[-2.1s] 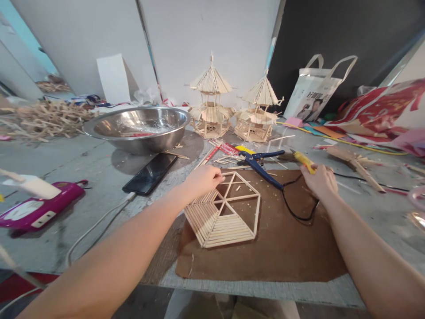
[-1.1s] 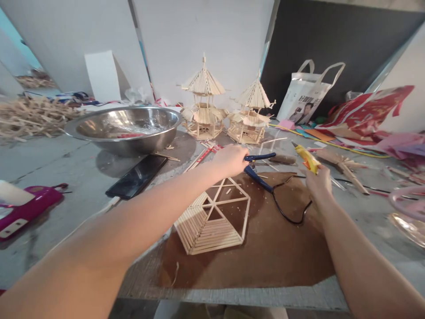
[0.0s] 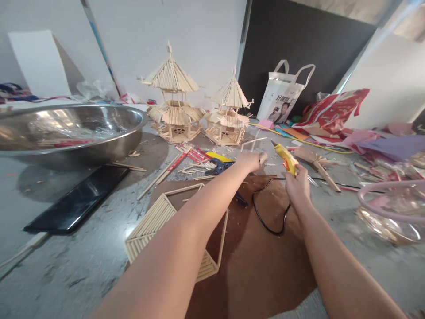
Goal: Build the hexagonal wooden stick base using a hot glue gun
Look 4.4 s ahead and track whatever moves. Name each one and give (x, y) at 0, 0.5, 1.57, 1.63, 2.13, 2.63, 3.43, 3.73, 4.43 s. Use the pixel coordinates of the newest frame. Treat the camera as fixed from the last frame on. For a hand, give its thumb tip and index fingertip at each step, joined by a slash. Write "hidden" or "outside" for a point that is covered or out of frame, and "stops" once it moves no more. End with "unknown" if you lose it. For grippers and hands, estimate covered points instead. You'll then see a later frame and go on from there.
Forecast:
yellow hot glue gun: (287, 158) (281, 168) (278, 174) stops
short thick wooden log: (262, 159) (263, 167) stops
left hand: (263, 167)/(257, 161) (259, 176)/(259, 170) (184, 175)/(188, 175) (185, 175)/(188, 175) (188, 174)/(190, 176) (190, 242)/(190, 241) (191, 251)/(193, 249) stops
right hand: (286, 173)/(294, 166) (284, 177)/(288, 171) (263, 181)/(261, 181) (263, 181)/(261, 181) (263, 181)/(262, 181) (261, 183)/(260, 183) stops

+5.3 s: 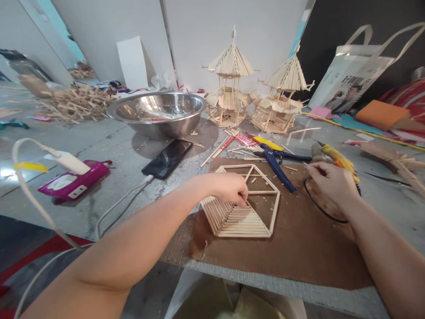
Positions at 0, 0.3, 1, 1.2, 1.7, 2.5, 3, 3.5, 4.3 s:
yellow hot glue gun: (340, 159) (340, 159) (340, 159) (337, 156) (356, 149) (314, 152) (302, 172) stops
short wooden stick piece: (242, 206) (241, 207) (242, 203) (244, 194) (248, 176) (244, 160) stops
left hand: (244, 207)/(244, 208) (244, 206)/(244, 207) (243, 202)/(241, 204) (243, 196)/(243, 198) (250, 182)/(247, 184) (247, 161)/(240, 165) stops
right hand: (308, 169)/(306, 169) (307, 169)/(306, 170) (301, 167)/(298, 166) (337, 161)/(339, 162) (349, 167)/(349, 168) (308, 169)/(303, 166) (283, 184)/(285, 175) stops

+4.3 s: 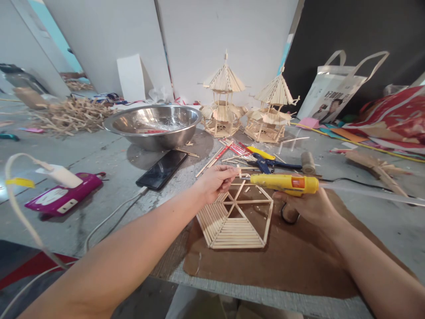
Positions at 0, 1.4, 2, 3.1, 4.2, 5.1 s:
yellow hot glue gun: (289, 183) (293, 178) (293, 178) (271, 193) (266, 200) (269, 200)
short wooden stick piece: (239, 172) (245, 177) (245, 178) (233, 203) stops
left hand: (242, 172)/(235, 176) (249, 180)/(245, 183) (248, 181)/(244, 184) (235, 203)/(232, 203) stops
right hand: (276, 195)/(275, 186) (279, 192)/(280, 180) (279, 191)/(280, 182) (276, 198)/(281, 212) (269, 206)/(281, 217) (273, 207)/(284, 216)

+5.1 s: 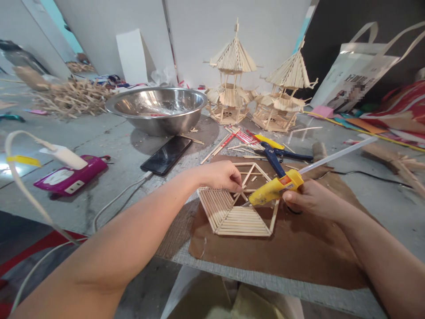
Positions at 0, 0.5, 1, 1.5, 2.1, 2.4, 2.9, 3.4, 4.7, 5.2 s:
yellow hot glue gun: (277, 189) (292, 179) (294, 176) (294, 175) (294, 175) (294, 175) (294, 175) (294, 175) (363, 145) (352, 163)
short wooden stick piece: (239, 192) (242, 200) stops
left hand: (242, 193)/(238, 192) (244, 201)/(242, 199) (244, 203)/(242, 203) (244, 205)/(244, 205) (244, 206)/(245, 205) (245, 206)/(245, 204) (245, 206)/(245, 204) (244, 206)/(245, 204) (244, 202)/(243, 203) (246, 200)/(243, 201)
right hand: (281, 196)/(291, 206) (297, 186)/(304, 199) (296, 182)/(302, 197) (298, 182)/(303, 197) (297, 182)/(301, 195) (297, 182)/(300, 194) (297, 181)/(300, 195) (297, 182)/(300, 194) (362, 144)/(354, 154) (339, 167)/(342, 167)

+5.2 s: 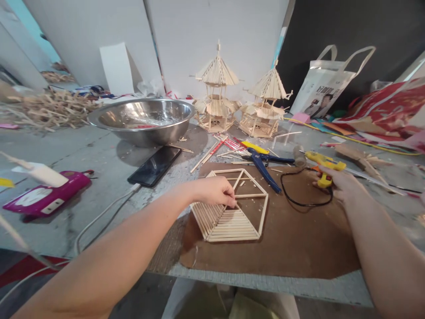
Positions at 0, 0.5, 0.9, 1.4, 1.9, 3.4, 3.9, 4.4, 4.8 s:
yellow hot glue gun: (325, 164) (322, 164) (319, 164) (319, 163) (317, 163) (317, 159) (321, 166) stops
left hand: (235, 206)/(233, 207) (236, 207)/(231, 209) (234, 209)/(231, 211) (233, 209)/(229, 211) (237, 194)/(231, 199) unknown
right hand: (316, 168)/(319, 168) (317, 167)/(323, 176) (317, 168)/(323, 178) (316, 166)/(322, 176) (319, 165)/(323, 173) (319, 161)/(315, 161) (287, 167)/(281, 166) (279, 173)/(279, 174) (280, 175)/(280, 176)

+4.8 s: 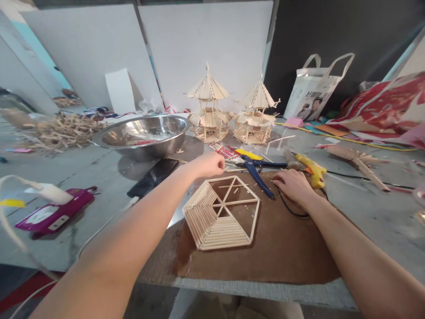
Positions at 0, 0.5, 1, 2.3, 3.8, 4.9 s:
short wooden stick piece: (224, 168) (230, 213) (229, 215) (229, 215) (228, 202) (228, 215)
left hand: (221, 174)/(222, 174) (228, 213)/(229, 214) (229, 216)/(228, 218) (228, 217)/(229, 216) (232, 205)/(230, 204) (229, 217)/(230, 217)
right hand: (274, 180)/(275, 181) (276, 181)/(277, 182) (275, 181)/(277, 183) (276, 181)/(275, 180) (254, 192)/(251, 191) (255, 194)/(251, 194)

